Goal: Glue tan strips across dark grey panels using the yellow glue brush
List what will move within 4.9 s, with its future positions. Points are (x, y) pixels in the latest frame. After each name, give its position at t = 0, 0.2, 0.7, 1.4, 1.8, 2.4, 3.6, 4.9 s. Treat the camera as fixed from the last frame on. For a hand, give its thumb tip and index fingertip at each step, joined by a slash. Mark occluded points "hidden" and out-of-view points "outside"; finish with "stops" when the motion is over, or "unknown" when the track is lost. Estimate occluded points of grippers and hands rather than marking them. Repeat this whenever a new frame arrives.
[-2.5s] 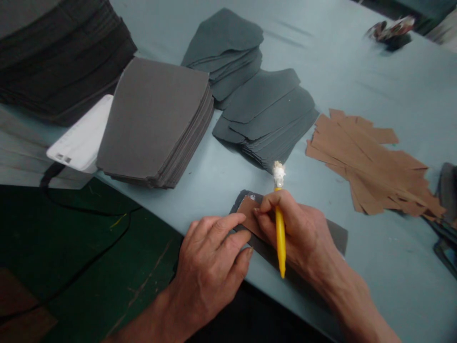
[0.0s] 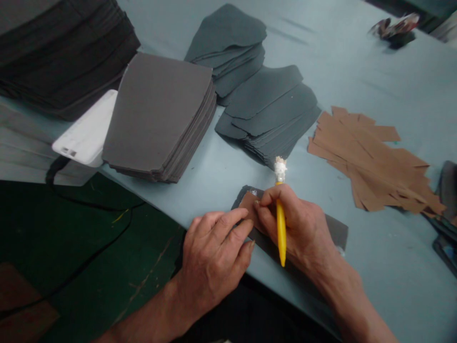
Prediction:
yellow glue brush: (281, 212) (281, 213) (281, 211) (282, 212) (279, 211) (277, 210) (271, 208) (271, 207)
tan strip: (252, 210) (252, 210) (252, 209) (252, 208) (250, 204) (249, 202) (336, 253) (337, 255)
left hand: (247, 235)/(253, 223) (247, 235)/(252, 223) (248, 234)/(254, 225) (247, 231)/(253, 224) (247, 231)/(254, 223) (248, 233)/(255, 223) (247, 221)/(255, 215) (250, 219)/(253, 217)
right hand: (263, 205)/(266, 210) (263, 205)/(265, 211) (261, 204)/(266, 211) (263, 205)/(266, 212) (259, 204)/(263, 211) (258, 202)/(262, 208) (253, 201)/(258, 204) (256, 201)/(257, 204)

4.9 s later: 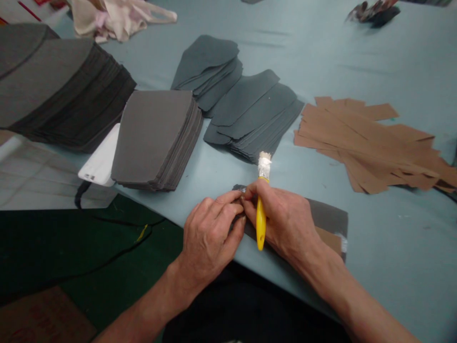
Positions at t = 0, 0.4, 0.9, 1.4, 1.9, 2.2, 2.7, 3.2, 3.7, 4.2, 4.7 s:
yellow glue brush: (261, 202) (262, 202) (262, 202) (262, 201) (264, 202) (264, 202) (263, 204) (262, 204) (261, 212) (347, 228) (393, 258)
tan strip: (326, 239) (325, 239) (324, 238) (324, 239) (322, 242) (318, 243) (322, 239) (323, 235) (331, 235) (290, 221) (293, 222)
right hand: (246, 198)/(248, 201) (246, 199)/(249, 201) (245, 199)/(248, 200) (245, 199)/(248, 199) (245, 198)/(250, 200) (246, 198)/(249, 201) (248, 195)/(248, 203) (248, 197)/(247, 203) (252, 201)/(251, 205) (312, 212)/(324, 214) (348, 232)/(361, 240)

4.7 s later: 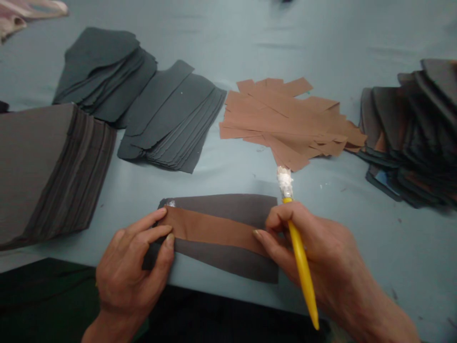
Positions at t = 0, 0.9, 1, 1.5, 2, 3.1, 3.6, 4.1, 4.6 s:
yellow glue brush: (297, 246) (303, 250) (303, 248) (299, 240) (299, 236) (285, 265) (285, 269) (282, 269) (281, 267)
left hand: (168, 236)/(173, 230) (169, 236)/(170, 231) (168, 236)/(171, 232) (167, 236)/(170, 226) (167, 235)/(170, 227) (163, 237)/(167, 231) (170, 235)/(174, 213) stops
right hand: (264, 228)/(273, 235) (283, 232)/(282, 243) (281, 231)/(281, 241) (279, 226)/(278, 237) (280, 223)/(282, 232) (253, 268)/(259, 253) (261, 271)/(262, 259) (261, 262)/(260, 259) (261, 259)/(261, 257)

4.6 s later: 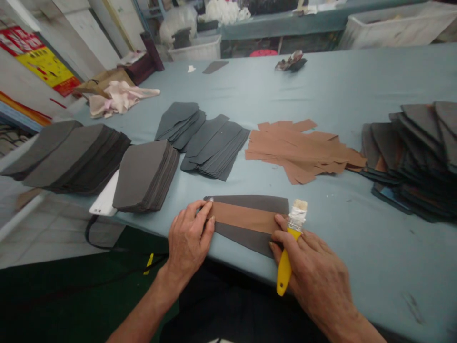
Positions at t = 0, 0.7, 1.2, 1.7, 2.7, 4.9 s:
yellow glue brush: (291, 247) (290, 247) (291, 246) (292, 248) (302, 259) (351, 237)
tan strip: (246, 217) (249, 218) (250, 216) (250, 217) (248, 219) (258, 232)
dark grey panel: (246, 223) (246, 223) (246, 223) (246, 223) (246, 223) (258, 236)
left hand: (210, 217)/(212, 202) (225, 229)/(226, 206) (239, 237)/(227, 201) (249, 236)/(236, 201) (242, 230)/(230, 198) (230, 219)/(233, 225)
right hand: (275, 239)/(275, 240) (276, 241)/(274, 241) (275, 241)/(274, 240) (277, 242)/(274, 241) (283, 252)/(279, 242) (309, 240)/(312, 228)

